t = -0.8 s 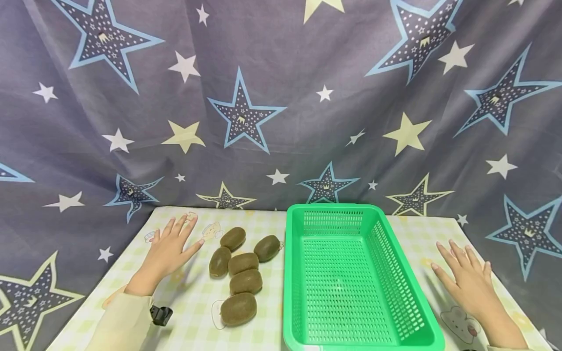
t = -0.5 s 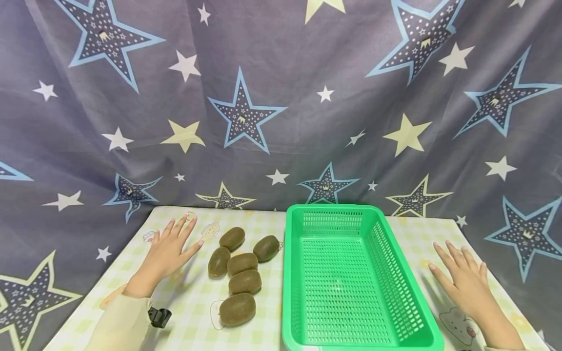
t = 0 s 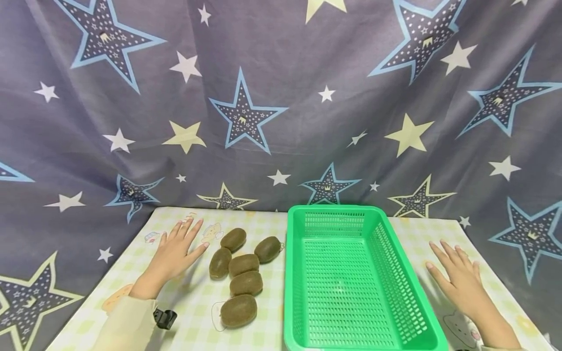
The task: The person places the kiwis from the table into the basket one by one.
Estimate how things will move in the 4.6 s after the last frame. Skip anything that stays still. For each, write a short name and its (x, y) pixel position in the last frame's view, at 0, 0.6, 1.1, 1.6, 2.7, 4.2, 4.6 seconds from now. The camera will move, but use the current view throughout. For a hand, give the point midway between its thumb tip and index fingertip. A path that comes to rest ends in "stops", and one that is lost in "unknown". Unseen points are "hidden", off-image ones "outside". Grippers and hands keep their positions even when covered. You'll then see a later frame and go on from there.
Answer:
brown kiwi: (220, 263) (220, 263) (220, 263) (220, 263) (220, 261) (223, 252) (234, 250)
left hand: (200, 231) (205, 233) (206, 238) (211, 241) (218, 252) (222, 243) (232, 242)
right hand: (421, 250) (413, 248) (400, 248) (397, 245) (390, 250) stops

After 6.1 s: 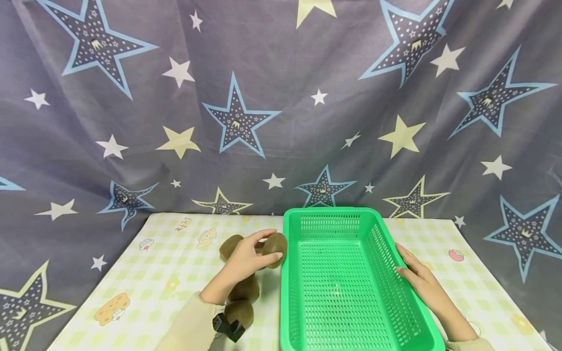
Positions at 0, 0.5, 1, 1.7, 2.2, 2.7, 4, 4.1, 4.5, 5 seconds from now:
brown kiwi: (275, 250) (285, 251) (302, 251) (309, 250) (346, 305) stops
left hand: (272, 240) (283, 241) (299, 240) (306, 240) (301, 237) (268, 231) (231, 229) (229, 229) (227, 230) (229, 235)

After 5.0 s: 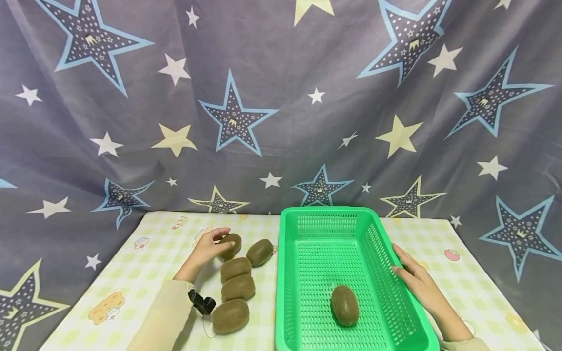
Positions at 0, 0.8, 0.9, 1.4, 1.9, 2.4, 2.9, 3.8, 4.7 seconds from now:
brown kiwi: (229, 246) (225, 243) (226, 242) (226, 236) (245, 231) (261, 246) (285, 258) (334, 303) (334, 303)
left hand: (225, 235) (221, 239) (220, 239) (222, 230) (239, 226) (256, 238) (281, 254) (294, 263) (242, 250)

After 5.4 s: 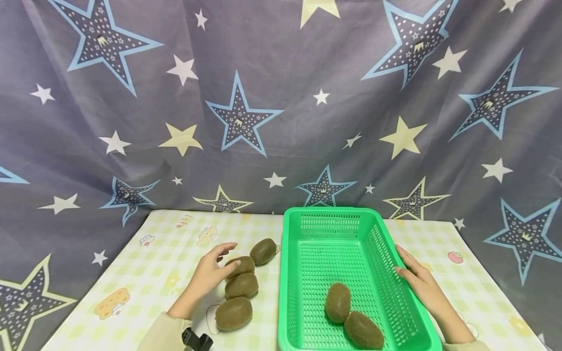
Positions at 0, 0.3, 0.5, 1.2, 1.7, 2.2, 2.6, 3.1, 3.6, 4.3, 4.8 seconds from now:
brown kiwi: (241, 266) (241, 266) (240, 266) (240, 266) (238, 264) (241, 258) (247, 257) (256, 256) (272, 257) (299, 259) (314, 305)
left hand: (232, 251) (232, 253) (234, 255) (237, 260) (235, 258) (238, 252) (244, 249) (255, 248) (271, 248) (296, 254) (290, 255)

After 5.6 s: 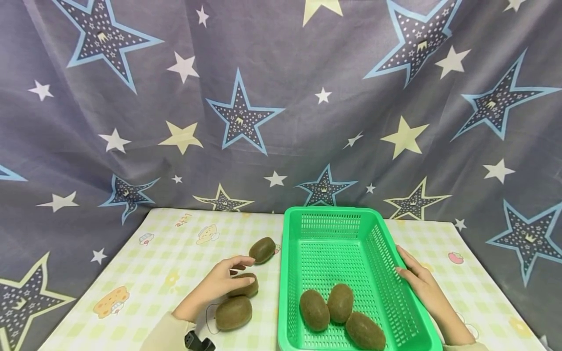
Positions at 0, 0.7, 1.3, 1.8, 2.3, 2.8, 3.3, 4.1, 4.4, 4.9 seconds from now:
brown kiwi: (244, 286) (245, 283) (257, 270) (281, 262) (303, 265) (321, 256) stops
left hand: (248, 268) (248, 274) (261, 261) (285, 252) (305, 255) (305, 259) (279, 260) (259, 267) (250, 280) (242, 306)

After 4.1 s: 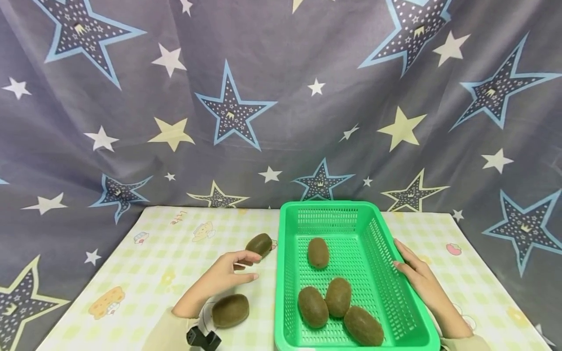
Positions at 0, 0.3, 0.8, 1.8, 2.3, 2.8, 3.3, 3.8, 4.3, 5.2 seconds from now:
brown kiwi: (230, 311) (230, 311) (231, 310) (244, 285) (261, 268) (283, 260) (300, 255) (333, 275) stops
left hand: (255, 265) (246, 279) (238, 304) (248, 279) (265, 257) (286, 247) (300, 244) (291, 241) (258, 234) (254, 243)

